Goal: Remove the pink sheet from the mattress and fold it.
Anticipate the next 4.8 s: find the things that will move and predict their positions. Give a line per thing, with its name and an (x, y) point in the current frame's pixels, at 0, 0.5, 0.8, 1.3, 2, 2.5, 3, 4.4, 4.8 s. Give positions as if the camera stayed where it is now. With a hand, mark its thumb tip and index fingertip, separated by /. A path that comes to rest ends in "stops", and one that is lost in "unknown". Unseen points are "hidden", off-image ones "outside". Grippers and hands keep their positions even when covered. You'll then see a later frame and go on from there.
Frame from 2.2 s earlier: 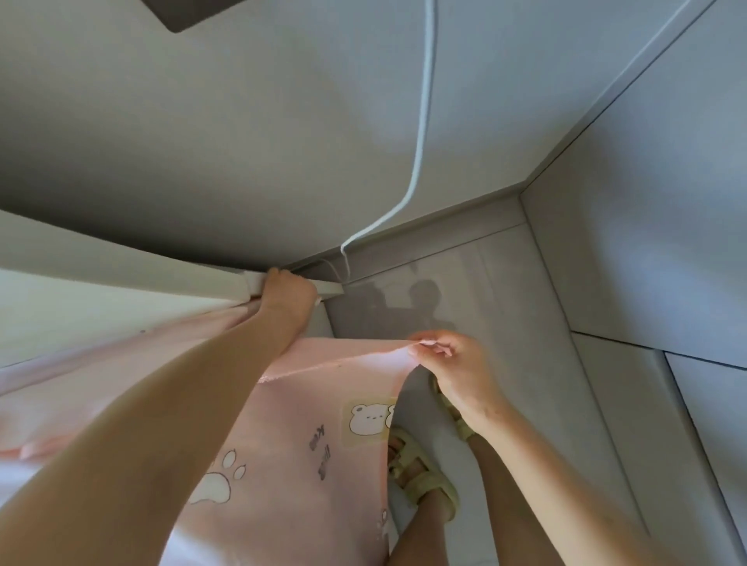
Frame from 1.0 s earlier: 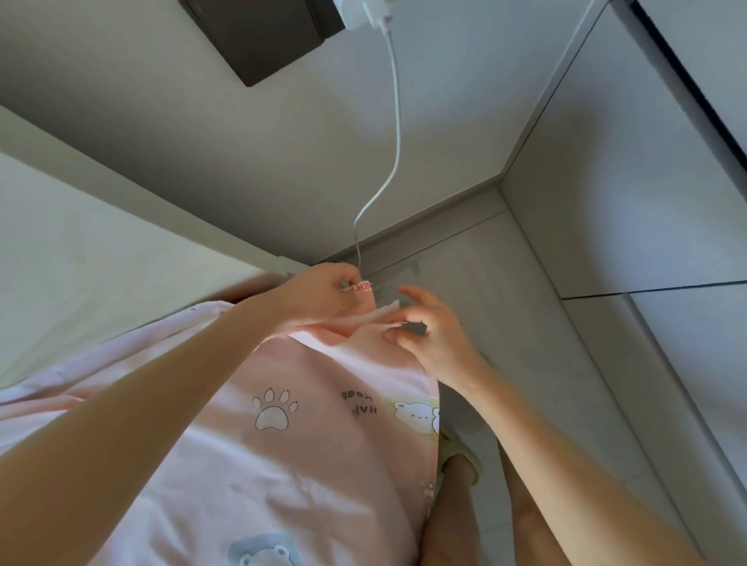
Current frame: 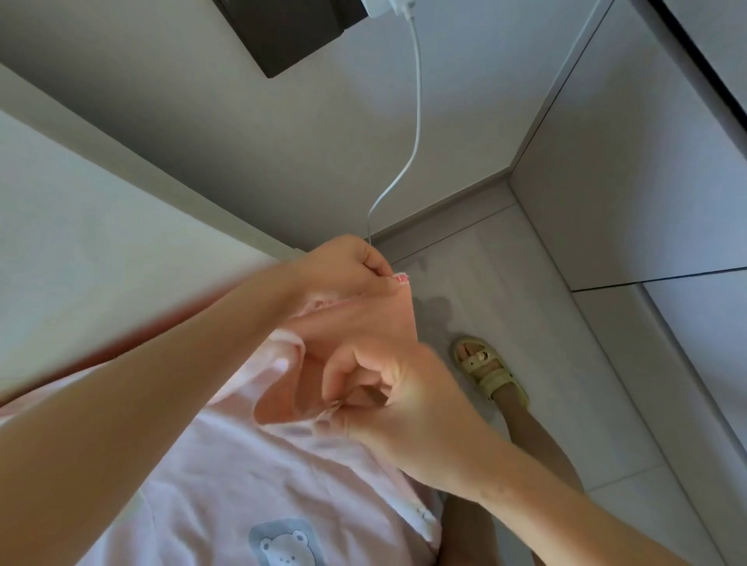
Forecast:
pink bear-print sheet: (263, 461) (271, 466) (271, 475) (272, 492) (254, 521) outside hidden hidden hidden
left hand: (408, 281)/(398, 295) (381, 295)/(383, 304) (392, 309)/(388, 332) (402, 313)/(392, 338) (403, 321)/(391, 345) (139, 440)/(117, 473) unknown
right hand: (320, 413)/(333, 399) (396, 299)/(419, 292) (403, 306)/(408, 308) (408, 336)/(403, 325) (376, 345)/(389, 336) (291, 417)/(333, 432) unknown

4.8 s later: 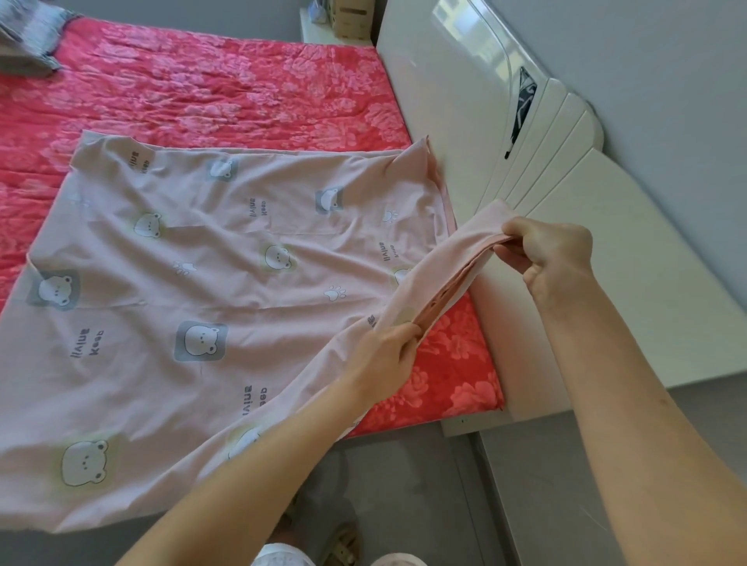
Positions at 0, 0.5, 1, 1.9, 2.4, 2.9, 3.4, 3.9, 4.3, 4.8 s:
pink bear-print sheet: (222, 315) (234, 315) (245, 300) (142, 221) (119, 254) (130, 262) (179, 274) (200, 282) (214, 282) (226, 282)
left hand: (414, 329)/(419, 333) (427, 347)/(429, 342) (446, 321)/(435, 309) (168, 240)/(133, 274) (187, 271)/(182, 297) (170, 289)/(178, 287) (265, 370)/(266, 361) (269, 353)/(276, 359) (289, 382)/(283, 392) (289, 392)/(290, 393)
right hand: (500, 230)/(512, 225) (537, 242)/(549, 239) (468, 289)/(488, 242) (357, 7)/(352, 9) (329, 40)/(329, 44) (392, 118)/(369, 117) (414, 224)/(381, 220) (444, 268)/(443, 270) (465, 267)/(442, 261) (461, 259)/(455, 262)

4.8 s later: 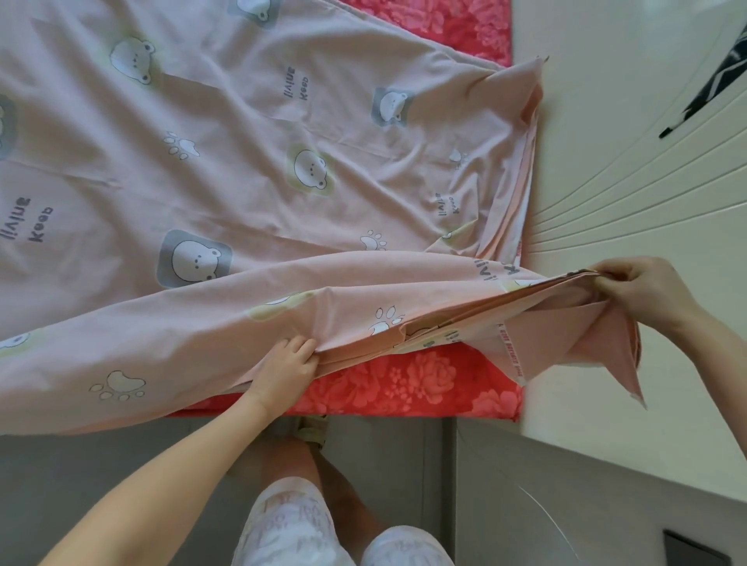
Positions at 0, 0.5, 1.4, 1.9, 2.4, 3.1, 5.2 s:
pink bear-print sheet: (251, 204) (252, 202) (263, 199) (261, 197) (379, 57) hidden hidden
left hand: (303, 367)/(304, 370) (231, 374)/(242, 370) (302, 371)/(281, 371) (284, 354)/(291, 351) unknown
right hand: (592, 280)/(581, 281) (585, 278)/(578, 285) (588, 247)/(600, 257) (620, 214)/(620, 220) outside unknown

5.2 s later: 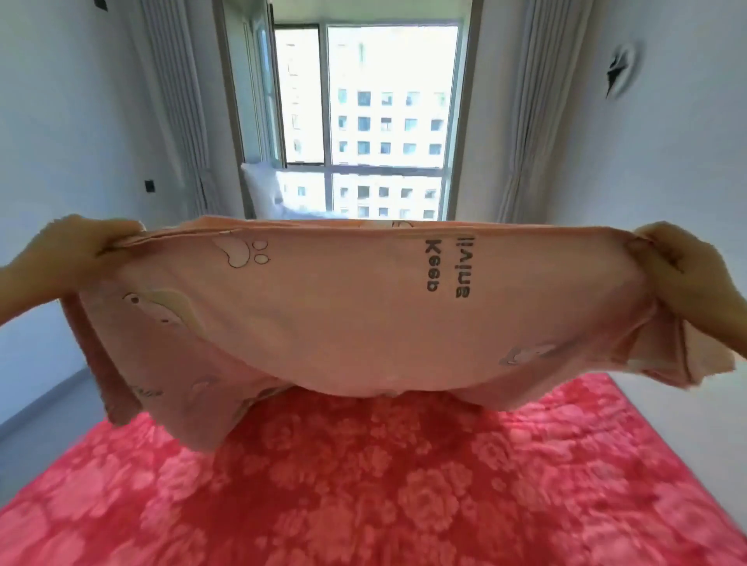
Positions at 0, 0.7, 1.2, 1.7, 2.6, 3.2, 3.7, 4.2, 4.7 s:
pink bear-print sheet: (373, 315) outside outside outside outside outside outside (443, 488) (430, 446)
right hand: (627, 242)/(619, 251) outside outside outside outside outside outside (562, 512)/(560, 514) (491, 420)/(496, 419)

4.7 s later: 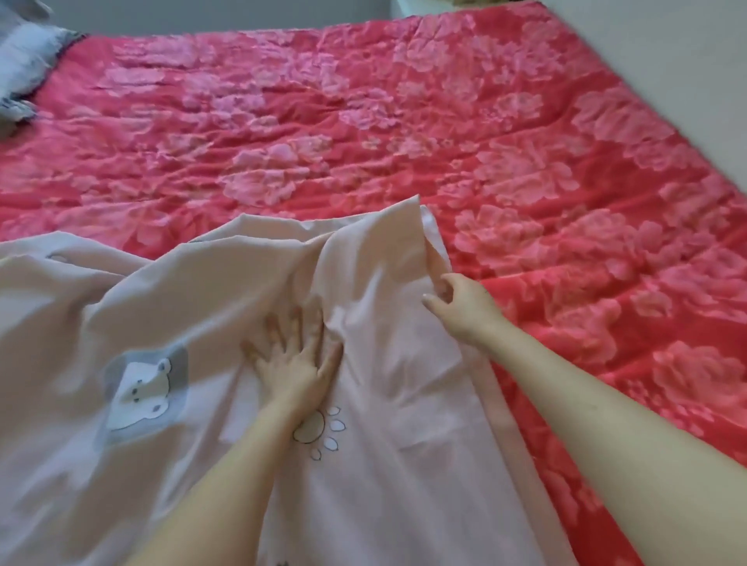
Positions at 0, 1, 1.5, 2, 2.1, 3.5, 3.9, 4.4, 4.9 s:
pink bear-print sheet: (251, 408) (265, 364) (327, 332) (333, 348) (331, 346) (300, 390) (344, 358) (363, 361) (276, 418)
left hand: (336, 340)/(315, 305) (274, 234)/(256, 212) (291, 184)/(279, 199) (308, 217)/(300, 224) (303, 216)/(301, 222) (264, 300)/(286, 285) (313, 198)/(305, 206) (326, 211)/(317, 216) (325, 459)/(315, 411)
right hand: (423, 295)/(435, 284) (432, 308)/(428, 311) (495, 179)/(497, 187) (457, 193)/(450, 207) (451, 206)/(447, 208) (400, 423)/(414, 400) (503, 163)/(498, 166) (454, 224)/(457, 190) (435, 319)/(445, 289)

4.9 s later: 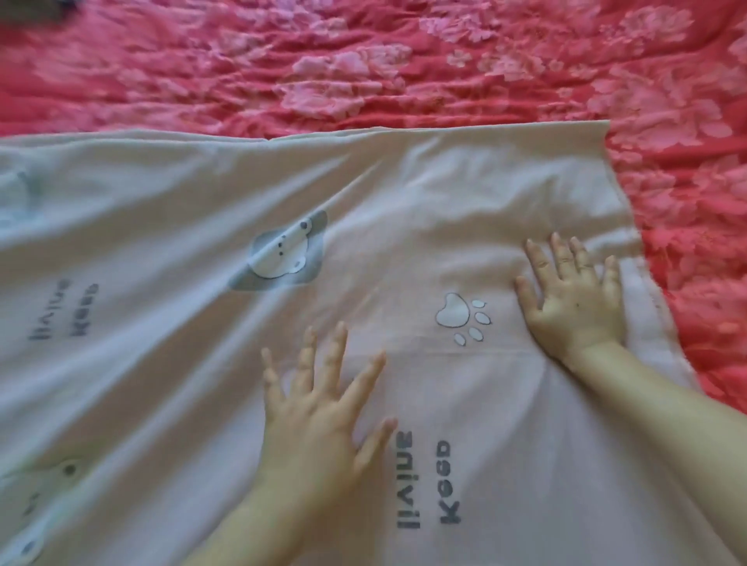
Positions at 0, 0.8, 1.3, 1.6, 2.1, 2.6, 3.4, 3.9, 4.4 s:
pink bear-print sheet: (315, 362) (179, 460) (179, 460) (179, 460) outside outside hidden outside hidden

